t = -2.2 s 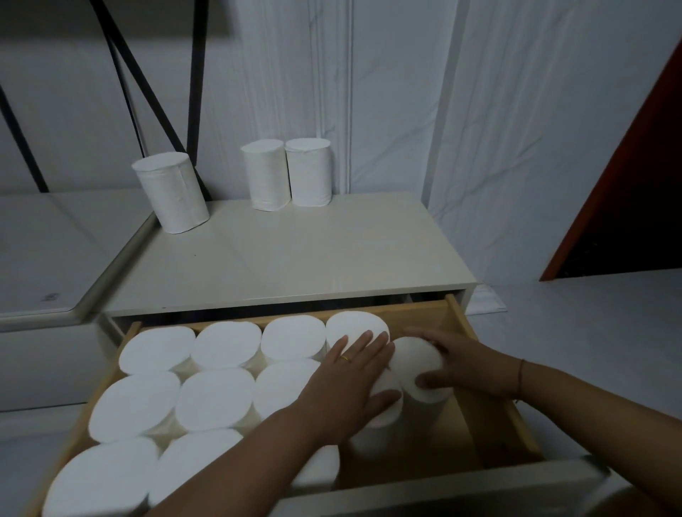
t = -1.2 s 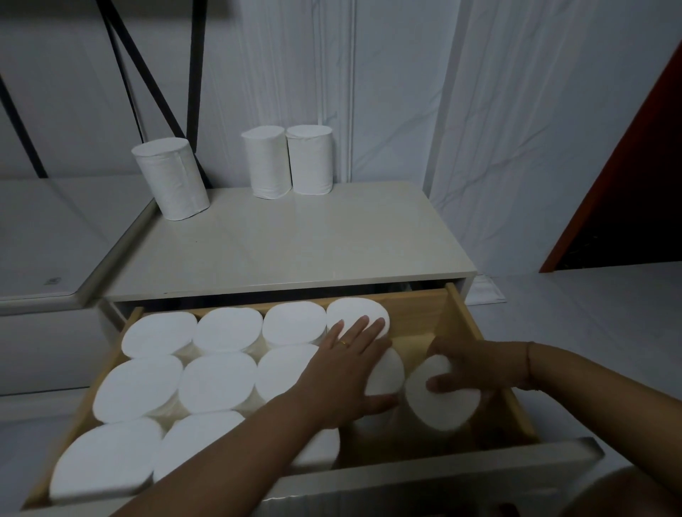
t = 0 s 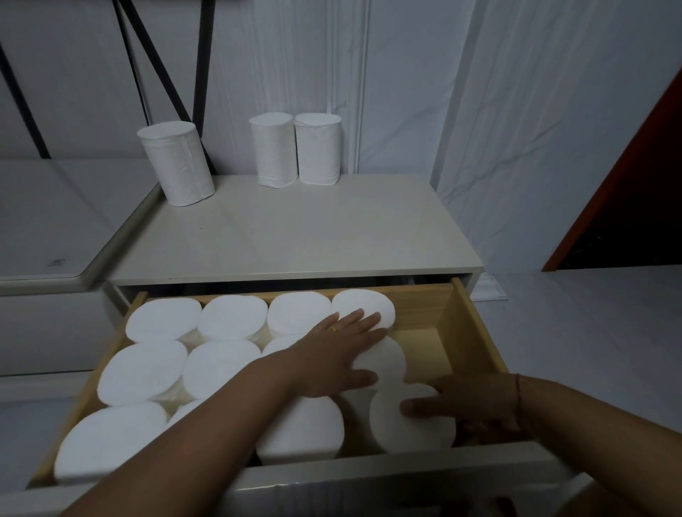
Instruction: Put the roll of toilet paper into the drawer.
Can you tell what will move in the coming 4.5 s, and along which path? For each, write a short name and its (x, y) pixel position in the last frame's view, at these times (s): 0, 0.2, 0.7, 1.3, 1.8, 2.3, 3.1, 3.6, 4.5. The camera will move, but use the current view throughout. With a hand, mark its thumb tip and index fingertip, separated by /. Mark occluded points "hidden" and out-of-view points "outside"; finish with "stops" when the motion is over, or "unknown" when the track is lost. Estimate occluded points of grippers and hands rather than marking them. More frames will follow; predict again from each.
white toilet paper roll: (410, 421) (406, 422) (391, 419) (377, 418) (382, 415) stops
white toilet paper roll: (177, 163) (177, 163) (177, 163) (177, 163) (177, 163) (177, 163) (177, 163) (174, 161) (201, 183)
left hand: (374, 371)/(387, 323) (377, 369)/(387, 322) (376, 364)/(386, 319) (384, 362)/(391, 316) (341, 338)/(344, 299) (344, 341)/(344, 301) (217, 245)/(208, 214) (208, 243)/(195, 217) (205, 247)/(198, 225)
right hand: (405, 401)/(401, 399) (402, 403)/(396, 400) (382, 397)/(386, 397) (367, 393)/(367, 388) (374, 349)/(365, 341) (367, 337)/(364, 329) (212, 207)/(247, 174) (161, 181)/(204, 155) (189, 202)/(220, 166)

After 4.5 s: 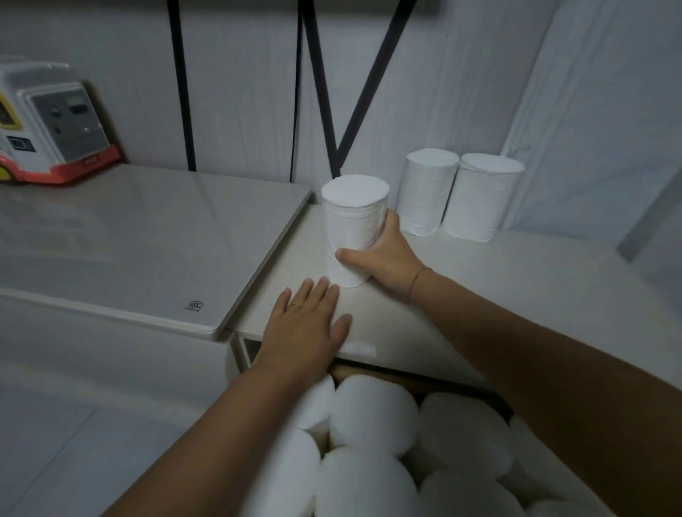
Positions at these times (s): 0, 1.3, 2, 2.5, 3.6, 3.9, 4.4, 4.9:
white toilet paper roll: (354, 229) outside outside outside (660, 500) (671, 506) outside outside
left hand: (345, 309)/(336, 276) outside/(635, 442) outside/(600, 438) outside/(599, 439) outside/(598, 442) outside/(600, 438) (517, 371)/(505, 310) (478, 325)/(464, 280)
right hand: (336, 250)/(372, 208) outside (664, 508)/outside outside/(681, 453) outside/(655, 426) outside/(658, 429) (552, 319)/(568, 286) (471, 225)/(515, 200)

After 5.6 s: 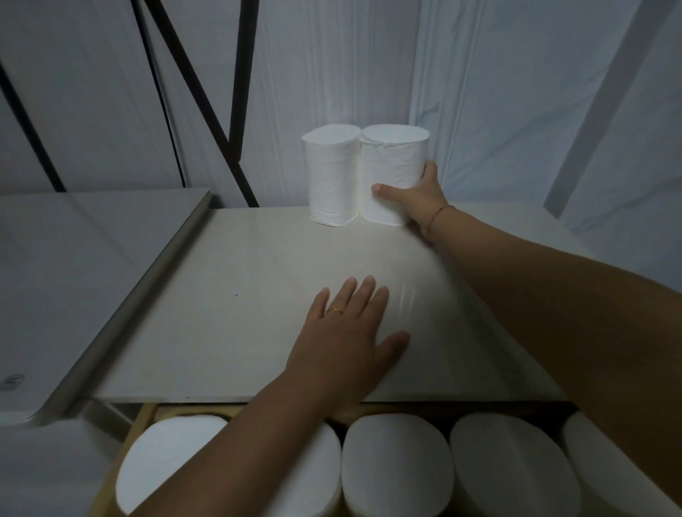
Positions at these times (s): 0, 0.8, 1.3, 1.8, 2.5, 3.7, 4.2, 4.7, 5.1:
white toilet paper roll: (392, 175) (491, 284) outside outside outside (601, 514) (600, 511) outside outside
left hand: (401, 328)/(386, 277) (427, 382)/(405, 324) outside outside outside/(663, 499) outside/(651, 512) outside/(618, 490) (501, 405)/(463, 329) (341, 271)/(314, 232)
right hand: (371, 187)/(412, 164) (486, 333)/(491, 249) outside outside outside outside/(658, 499) outside/(659, 501) (507, 399)/(526, 305) (366, 249)/(407, 203)

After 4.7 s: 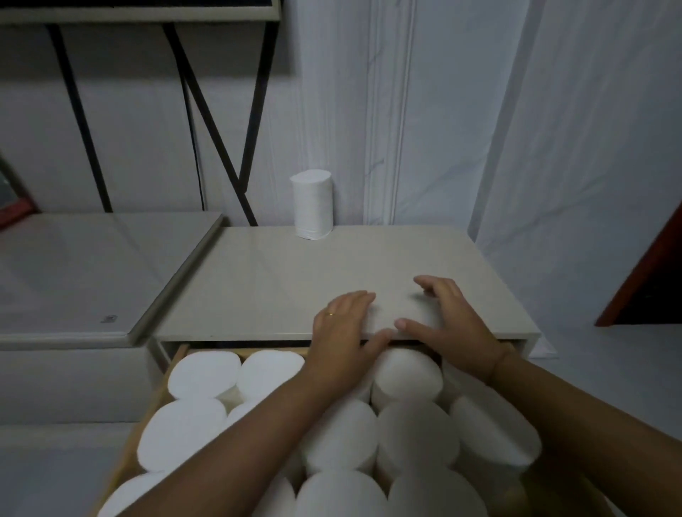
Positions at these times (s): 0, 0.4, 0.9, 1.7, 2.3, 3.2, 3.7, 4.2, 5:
white toilet paper roll: (313, 205) (313, 205) (312, 202) (322, 218) (360, 278) (538, 454) (568, 466) (575, 472) (558, 502)
left hand: (389, 324)/(375, 288) (310, 261)/(295, 238) (308, 212)/(286, 197) (322, 228)/(309, 210) (369, 292)/(342, 255) (537, 468)/(495, 385) (558, 475)/(528, 397) (553, 485)/(526, 387) (550, 458)/(535, 442)
right hand: (394, 322)/(411, 275) (328, 249)/(358, 222) (303, 221)/(333, 201) (313, 238)/(336, 211) (355, 301)/(376, 254) (590, 392)/(550, 352) (612, 403)/(571, 363) (654, 445)/(583, 376) (567, 452)/(552, 431)

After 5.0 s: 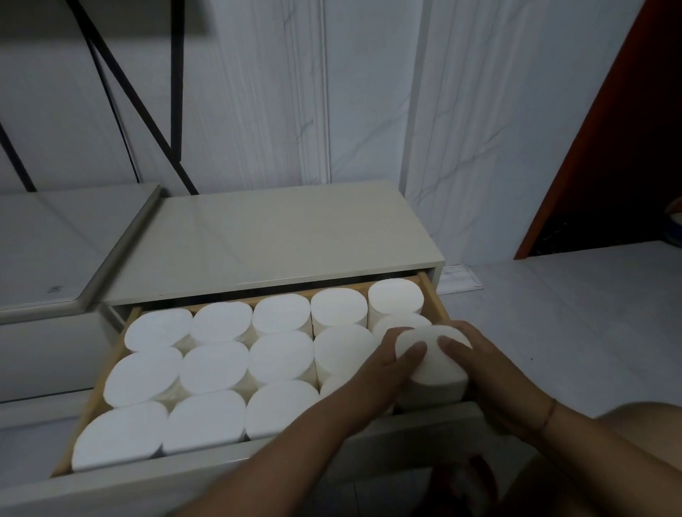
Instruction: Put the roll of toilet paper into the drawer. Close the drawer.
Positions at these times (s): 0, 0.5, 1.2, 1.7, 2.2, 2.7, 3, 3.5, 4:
white toilet paper roll: (432, 366) (435, 382) (431, 391) (434, 393) (434, 393) hidden hidden hidden hidden
wooden drawer with glossy cream front: (283, 379) (283, 379) (283, 379) (282, 390) (282, 357) (290, 325) (292, 317) stops
left hand: (424, 337)/(421, 332) (424, 362)/(423, 344) (421, 372)/(427, 345) (362, 458)/(360, 372) (299, 399)/(274, 322) (285, 319)/(264, 279) (262, 304)/(258, 270) (245, 299)/(259, 269) (252, 296)/(260, 275)
right hand: (441, 334)/(433, 323) (435, 349)/(426, 341) (428, 368)/(423, 343) (368, 454)/(367, 362) (355, 382)/(364, 326) (336, 308)/(350, 261) (335, 290)/(346, 254) (331, 281)/(345, 253) (336, 284)/(346, 256)

